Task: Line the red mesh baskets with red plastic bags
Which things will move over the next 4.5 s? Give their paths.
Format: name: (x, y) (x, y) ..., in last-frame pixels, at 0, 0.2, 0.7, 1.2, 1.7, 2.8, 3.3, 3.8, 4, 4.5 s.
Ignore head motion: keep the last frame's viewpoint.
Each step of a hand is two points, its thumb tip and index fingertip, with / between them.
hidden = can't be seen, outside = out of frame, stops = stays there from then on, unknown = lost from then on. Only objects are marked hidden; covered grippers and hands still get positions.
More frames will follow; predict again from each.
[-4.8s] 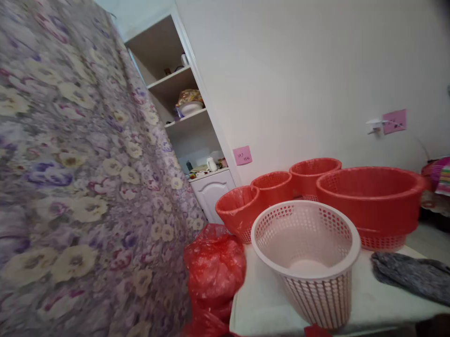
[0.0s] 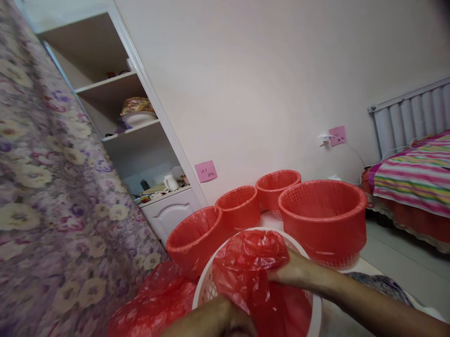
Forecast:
white mesh basket: (257, 295) (257, 295) (257, 295) (257, 295) (257, 295) (257, 295) (257, 295) (257, 295) (257, 295) (254, 286)
red plastic bag: (257, 279) (254, 280) (241, 286) (237, 299) (238, 301) hidden hidden (256, 329) (257, 314) (252, 282)
left hand: (238, 327)/outside (220, 285)/(210, 248) (165, 300)/(173, 305) outside/(199, 306) (175, 333)/(188, 330) unknown
right hand: (257, 281)/(253, 269) (263, 284)/(261, 273) (291, 254)/(282, 232) outside/(256, 270) (290, 304)/(270, 307) unknown

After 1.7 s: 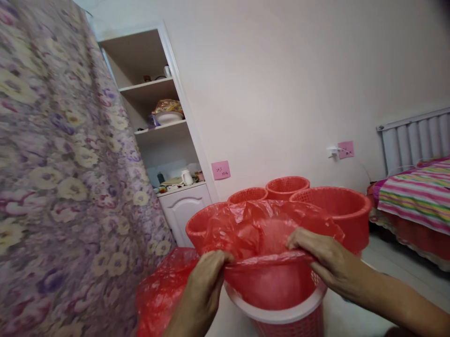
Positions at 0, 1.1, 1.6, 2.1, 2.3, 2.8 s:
white mesh basket: (279, 304) (279, 304) (279, 304) (279, 304) (279, 304) (273, 258)
red plastic bag: (271, 253) hidden hidden (276, 285) (276, 277) (270, 256)

